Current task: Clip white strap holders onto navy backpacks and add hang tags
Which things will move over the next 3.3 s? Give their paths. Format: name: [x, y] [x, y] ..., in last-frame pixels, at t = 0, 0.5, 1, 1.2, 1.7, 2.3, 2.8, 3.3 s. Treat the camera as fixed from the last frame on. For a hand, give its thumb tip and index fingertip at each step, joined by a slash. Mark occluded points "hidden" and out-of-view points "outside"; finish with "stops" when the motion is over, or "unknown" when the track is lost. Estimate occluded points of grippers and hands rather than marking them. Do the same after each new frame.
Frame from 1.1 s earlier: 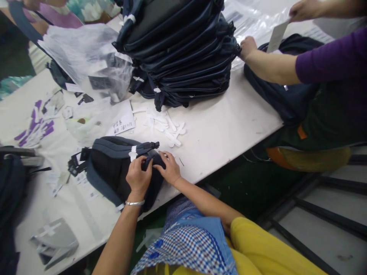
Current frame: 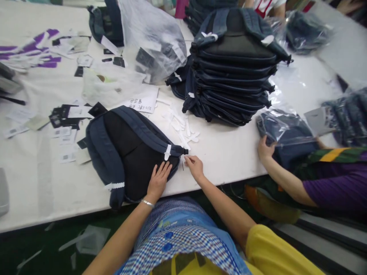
navy backpack with white strap holders: [133, 154] [134, 153] [128, 158] [126, 160] [120, 162] [127, 160] [129, 161] [131, 162]
left hand: [164, 175]/[172, 165] [133, 203]/[125, 194] [132, 189]/[112, 189] [127, 188]/[113, 186] [123, 189]/[109, 185] [123, 197]/[117, 191] [123, 198]/[120, 193] [119, 208]/[123, 206]
right hand: [186, 156]/[184, 158] [165, 182]/[150, 173] [154, 173]/[138, 171] [152, 174]/[137, 171] [148, 173]/[133, 171] [156, 174]/[138, 174] [157, 176]/[138, 177] [159, 184]/[141, 187]

